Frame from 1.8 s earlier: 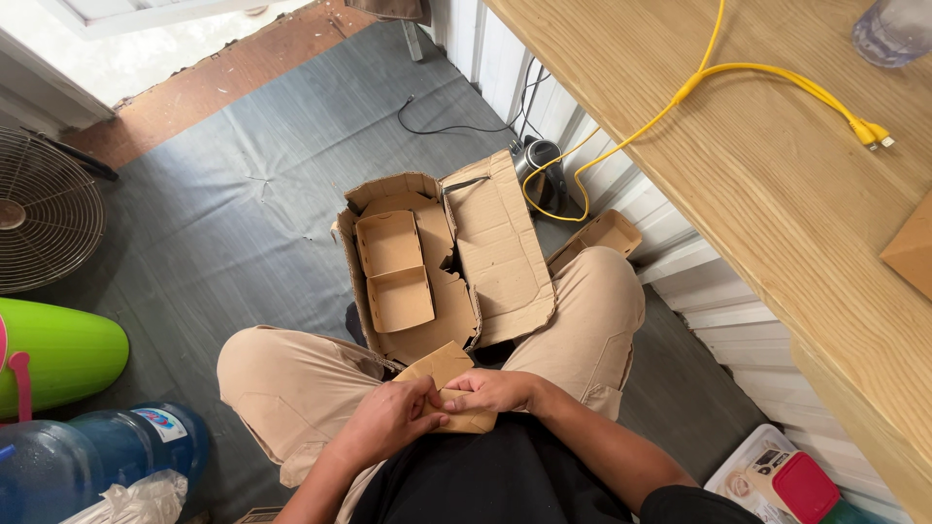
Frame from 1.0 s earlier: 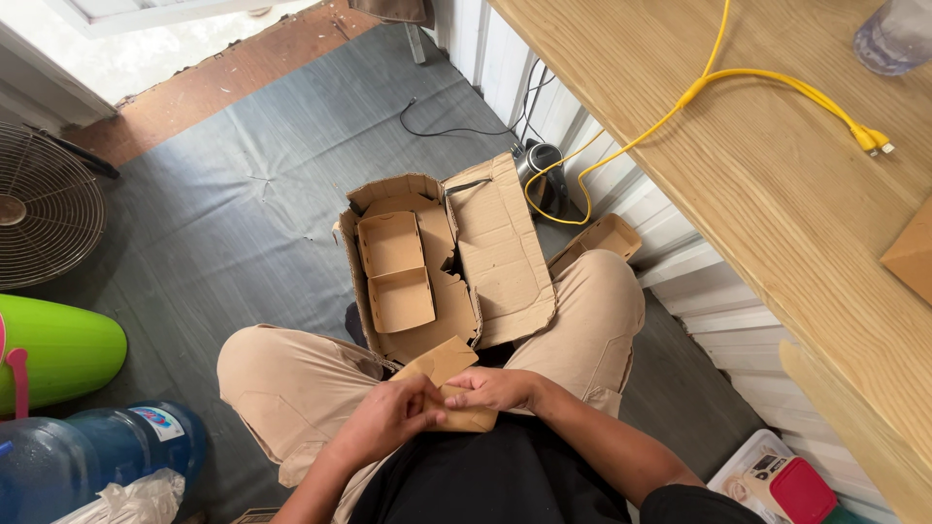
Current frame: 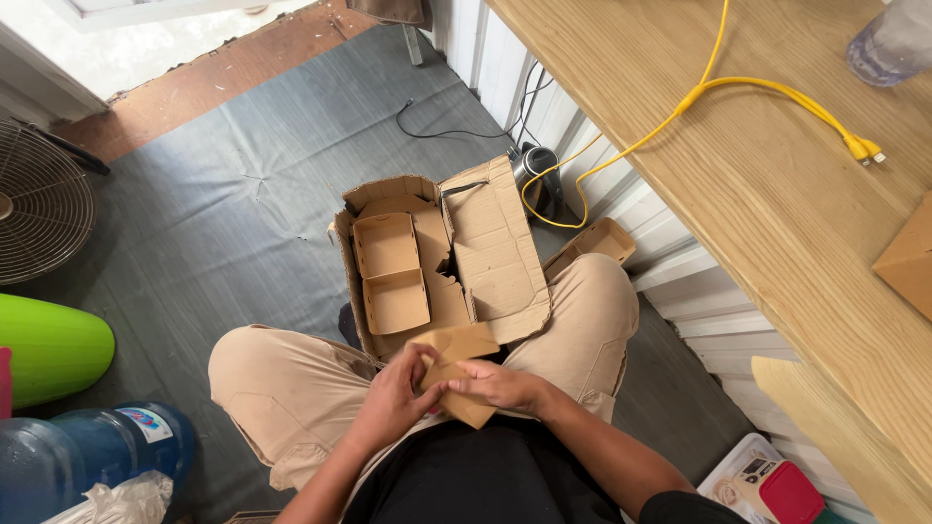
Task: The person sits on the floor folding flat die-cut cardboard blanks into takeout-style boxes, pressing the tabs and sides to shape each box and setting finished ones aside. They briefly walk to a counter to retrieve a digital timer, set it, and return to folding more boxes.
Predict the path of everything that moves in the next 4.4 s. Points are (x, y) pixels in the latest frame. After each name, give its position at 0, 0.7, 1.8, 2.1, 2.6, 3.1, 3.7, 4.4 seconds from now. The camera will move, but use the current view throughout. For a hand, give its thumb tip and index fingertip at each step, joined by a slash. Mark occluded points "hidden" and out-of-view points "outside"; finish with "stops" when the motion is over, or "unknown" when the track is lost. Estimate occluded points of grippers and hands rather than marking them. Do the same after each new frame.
kraft cardboard clamshell box: (456, 370) (457, 363) (446, 393) (456, 391) (451, 395) (461, 391) (467, 391) (423, 310)
left hand: (444, 386)/(432, 349) (442, 419)/(413, 311) (414, 402)/(411, 358) (414, 411)/(404, 384) (430, 409)/(398, 375) (434, 426)/(411, 384) (443, 423)/(419, 382) (448, 409)/(444, 393)
right hand: (450, 382)/(431, 383) (459, 352)/(453, 335) (434, 398)/(434, 397) (432, 410)/(425, 407) (436, 409)/(430, 401) (436, 411)/(445, 409) (438, 405)/(443, 409) (466, 334)/(457, 312)

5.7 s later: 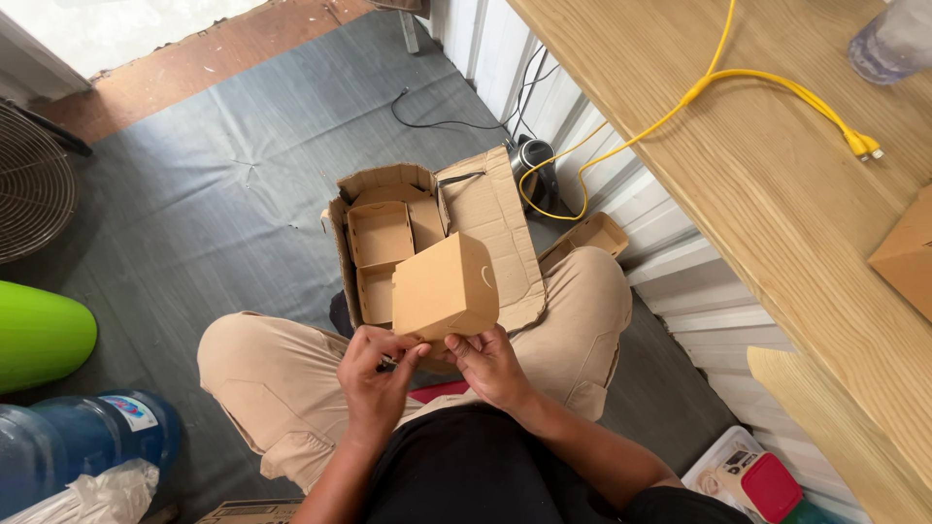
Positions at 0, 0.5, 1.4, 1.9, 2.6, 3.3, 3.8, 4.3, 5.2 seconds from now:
kraft cardboard clamshell box: (444, 294) (437, 330) (446, 326) (422, 330) (380, 243) (405, 251) (410, 246) (413, 237) (365, 270)
left hand: (427, 345)/(402, 340) (427, 373)/(393, 288) (440, 367)/(403, 306) (366, 322)/(399, 305) (356, 284)/(353, 288) (392, 270)/(375, 253) (378, 256)/(377, 261) (368, 168)/(363, 159) (120, 226)/(154, 197)
right hand: (452, 336)/(446, 320) (452, 360)/(441, 341) (460, 356)/(451, 343) (439, 375)/(418, 341) (464, 291)/(466, 258) (423, 278)/(446, 254) (417, 265)/(438, 238) (424, 249)/(432, 235) (469, 315)/(524, 258)

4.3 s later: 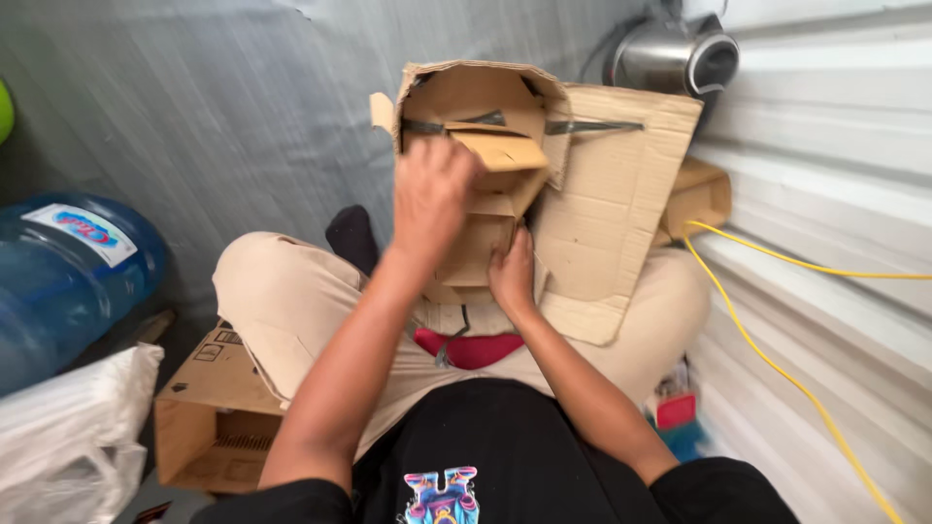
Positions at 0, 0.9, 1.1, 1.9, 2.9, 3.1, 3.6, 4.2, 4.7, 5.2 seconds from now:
kraft cardboard clamshell box: (484, 201) (436, 239) stops
left hand: (473, 170)/(470, 155) outside/(201, 470) outside/(115, 494) outside outside outside outside outside outside outside
right hand: (495, 238)/(510, 215) outside outside outside outside outside outside outside outside outside

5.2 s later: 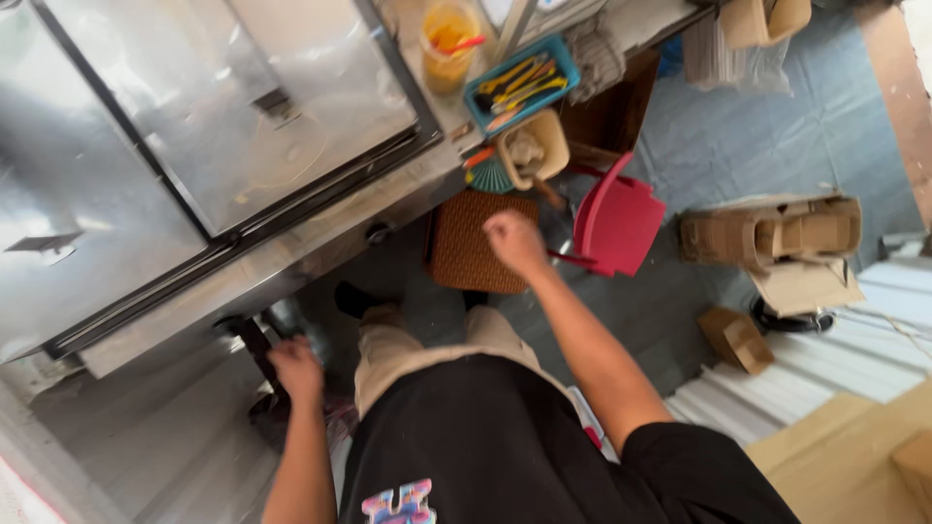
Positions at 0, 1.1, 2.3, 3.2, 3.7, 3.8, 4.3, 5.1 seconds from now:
white digital timer: hidden outside outside outside outside outside outside (560, 176)
left hand: (295, 317)/(286, 318) (448, 396)/(439, 399) (436, 399)/(438, 400) (433, 394)/(441, 392) (436, 390)/(444, 390) (432, 389)/(440, 386) (430, 380)/(437, 380) (498, 288)/(482, 256)
right hand: (480, 214)/(477, 212) (552, 25)/outside outside outside outside outside outside (590, 196)/(580, 173)

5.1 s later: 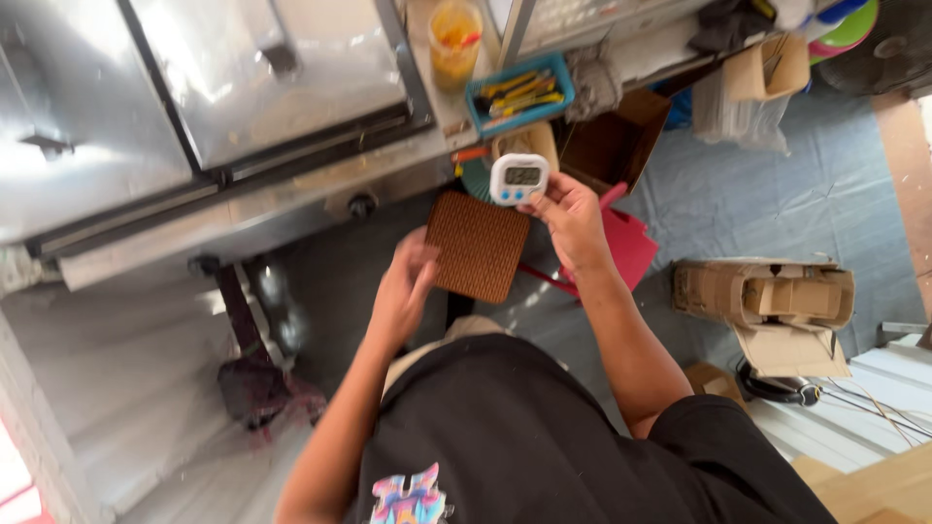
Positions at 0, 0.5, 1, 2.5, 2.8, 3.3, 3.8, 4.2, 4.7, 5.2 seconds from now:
white digital timer: (518, 179) (483, 277) (485, 293) (540, 8) (540, 8) (540, 8) hidden hidden hidden hidden
left hand: (430, 268)/(422, 236) (498, 335)/(475, 257) (492, 365)/(463, 281) (373, 422)/(364, 426) (371, 417)/(368, 417) (356, 397)/(363, 399) (512, 343)/(498, 344) (608, 324)/(591, 311) (759, 269)/(749, 249) (854, 197)/(843, 186)
right hand: (532, 192)/(527, 171) (501, 304)/(494, 260) (494, 328)/(485, 266) outside (557, 152)/(579, 125) (531, 392)/(542, 381) (606, 414)/(603, 439) (650, 426)/(635, 432) outside outside

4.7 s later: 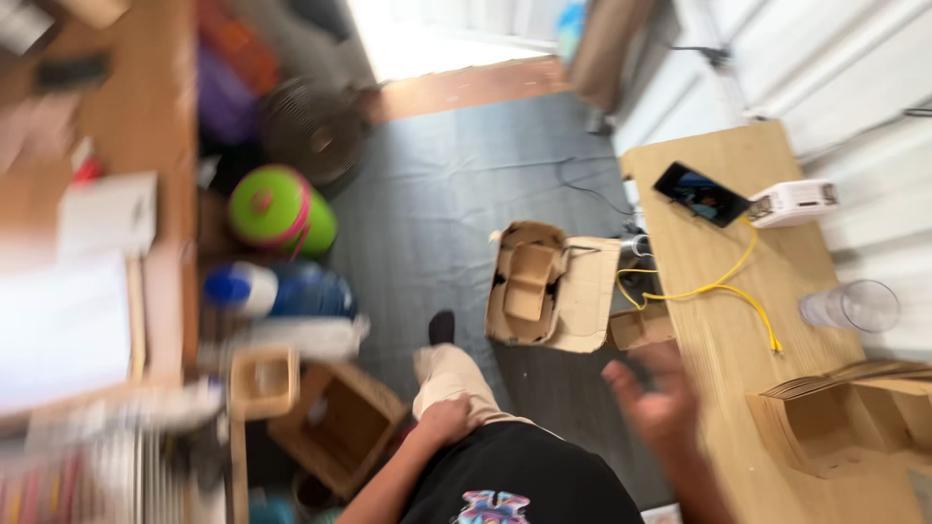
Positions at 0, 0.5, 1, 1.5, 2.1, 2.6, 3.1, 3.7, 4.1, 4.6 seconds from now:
small red plastic chair: hidden hidden hidden hidden (467, 442) (456, 482) (480, 417) (470, 414) (469, 439) (493, 421)
left hand: (488, 413)/(467, 399) (423, 310)/(413, 298) (445, 278)/(444, 262) (431, 313)/(415, 302) (488, 431)/(484, 417) (474, 432)/(472, 433) (482, 405)/(476, 407) (488, 439)/(484, 432) (489, 454)/(499, 449) (506, 429)/(503, 422)
right hand: (612, 362)/(631, 355) (409, 169)/(462, 39) (308, 125)/outside (555, 156)/(609, 115) (539, 465)/(563, 469) (559, 479)/(578, 475) (551, 437)/(564, 432) (507, 409)/(514, 404) (487, 402)/(495, 390) (510, 381)/(508, 378)

